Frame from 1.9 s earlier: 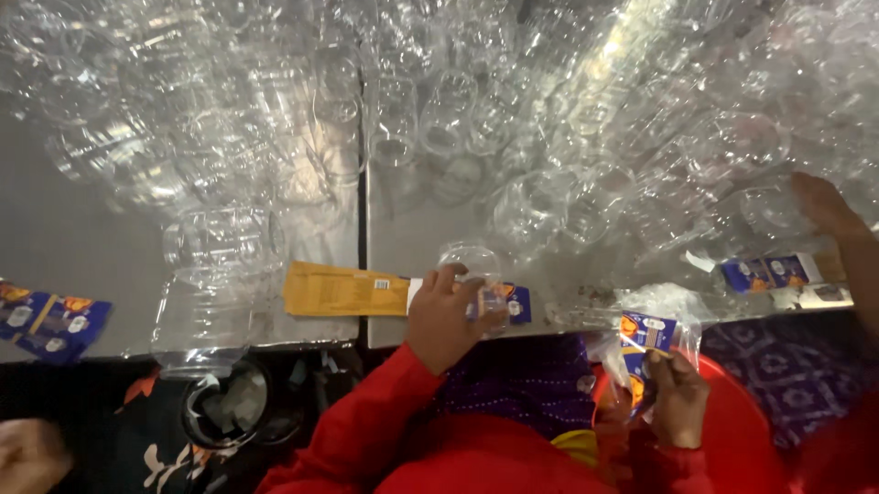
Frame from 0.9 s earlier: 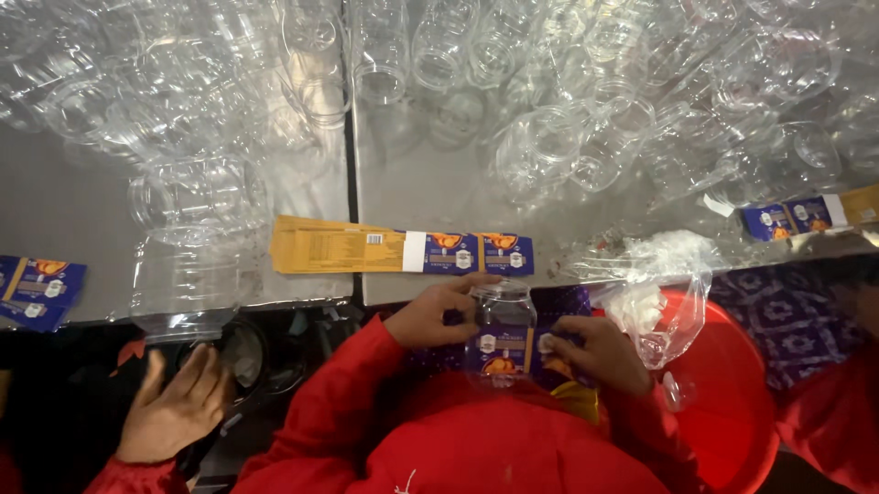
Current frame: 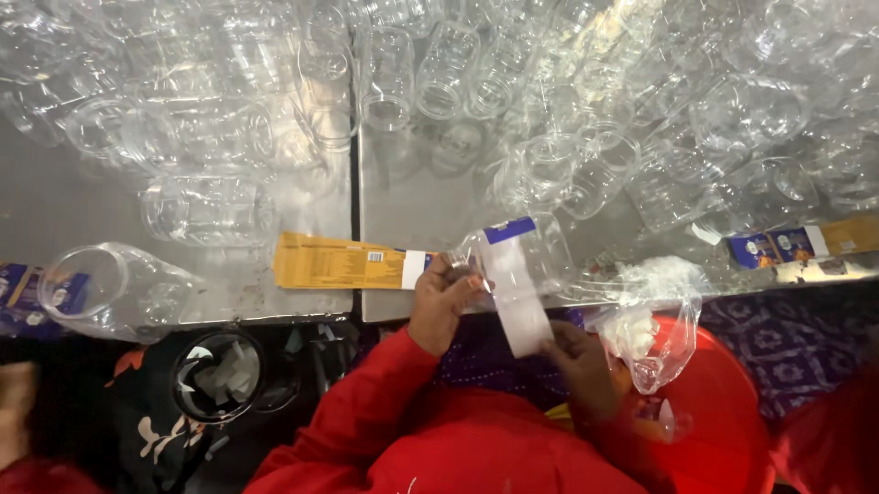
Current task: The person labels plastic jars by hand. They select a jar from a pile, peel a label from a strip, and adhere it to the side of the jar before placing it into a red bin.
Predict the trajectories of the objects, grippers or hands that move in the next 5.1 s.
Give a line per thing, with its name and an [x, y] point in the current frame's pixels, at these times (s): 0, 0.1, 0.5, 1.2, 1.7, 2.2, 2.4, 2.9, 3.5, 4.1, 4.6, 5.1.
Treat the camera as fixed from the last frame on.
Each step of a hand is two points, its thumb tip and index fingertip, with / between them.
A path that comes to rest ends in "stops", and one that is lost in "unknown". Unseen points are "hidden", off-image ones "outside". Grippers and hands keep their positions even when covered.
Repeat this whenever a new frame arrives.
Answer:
clear plastic jar: [516, 258] [508, 265] [528, 297] [543, 344] [564, 368] [637, 374] [628, 382] [609, 409] [549, 334] [265, 395] hidden hidden
purple and yellow label: [514, 281] [514, 298] [544, 314] [547, 359] [566, 400] [631, 405] [622, 414] [604, 424] [535, 347] hidden hidden hidden
purple and yellow label: [408, 269] [408, 269] [408, 269] [408, 269] [408, 269] [419, 273] [414, 274] [412, 268] [402, 275] [367, 302] [367, 302] [393, 284]
left hand: [476, 284]/[473, 265] [485, 294]/[478, 273] [502, 320]/[494, 303] [517, 346]/[508, 329] [554, 376]/[559, 345] [477, 284]/[474, 279] [473, 282]/[461, 282] [472, 278]/[462, 279] [492, 323]/[481, 282] [318, 399]/[294, 403] outside [344, 383]/[329, 355]
right hand: [543, 348]/[538, 334] [550, 357]/[544, 339] [569, 379]/[554, 334] [578, 329]/[586, 328] [562, 386]/[570, 314] [633, 386]/[665, 333] [621, 392]/[651, 337] [631, 385]/[644, 377] [586, 346]/[599, 335] [454, 386]/[440, 345] [470, 389]/[456, 353] [490, 331]/[489, 302]

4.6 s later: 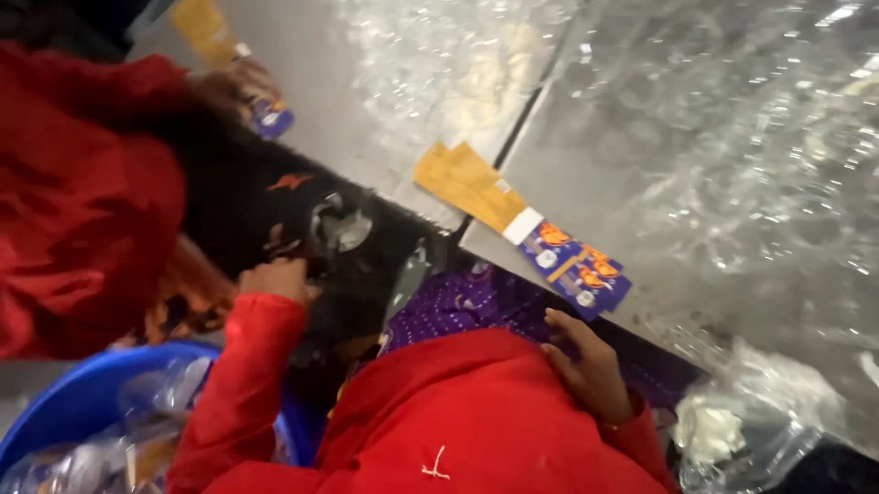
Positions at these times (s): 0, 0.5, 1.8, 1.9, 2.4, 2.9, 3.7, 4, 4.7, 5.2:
clear plastic jar: [753, 211] [753, 211] [753, 211] [753, 211] [753, 211] [753, 211] [753, 211] [753, 211] [753, 211] [734, 197]
purple and yellow label: [519, 225] [536, 223] [626, 307] [626, 303] [629, 306] [617, 350] [610, 311] [631, 333] [726, 412] outside
left hand: [317, 294]/[300, 277] [444, 280]/[444, 253] [642, 346]/[662, 332] [648, 343]/[671, 332] [636, 274]/[628, 274] [628, 332]/[631, 329] [613, 301]/[625, 285] [622, 321]/[637, 313] [752, 349]/[803, 346] [734, 212]/[753, 203]
right hand: [547, 349]/[554, 312] [595, 316]/[611, 291] [671, 351]/[685, 338] [665, 349]/[671, 342] [596, 354]/[593, 340] [668, 353]/[652, 354] [769, 401]/[766, 387] [789, 437]/[795, 434] [744, 416]/[742, 404] outside

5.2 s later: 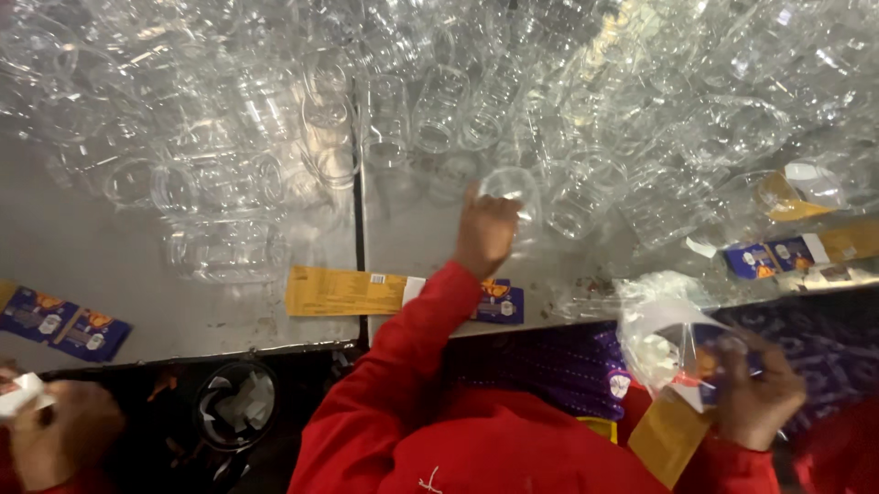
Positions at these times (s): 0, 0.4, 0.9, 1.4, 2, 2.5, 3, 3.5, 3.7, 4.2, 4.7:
clear plastic jar: [510, 202] [490, 356] [500, 370] [508, 353] [485, 275] [525, 354] hidden hidden hidden hidden hidden
purple and yellow label: [691, 398] [655, 383] [537, 394] [518, 358] [502, 314] [530, 368] hidden hidden hidden hidden hidden
purple and yellow label: [408, 294] [408, 294] [408, 294] [408, 294] [408, 294] [408, 294] [405, 304] [404, 298] [465, 305] [553, 381] [530, 374]
left hand: [515, 215]/[521, 203] [503, 321]/[500, 299] [478, 380]/[465, 372] [485, 341]/[485, 298] [471, 309]/[465, 293] [506, 347]/[504, 325] [472, 320]/[476, 298] [469, 298]/[462, 299] [514, 295]/[519, 296] [558, 381]/[557, 366] [526, 372]/[532, 358]
right hand: [729, 348]/[729, 340] [667, 359]/[659, 350] [541, 371]/[552, 369] [524, 374]/[524, 337] [540, 357]/[533, 337] [550, 327]/[561, 319] [610, 375]/[617, 356] [568, 389]/[569, 359] [564, 371]/[572, 330] [590, 356]/[591, 341] [605, 339]/[593, 336]

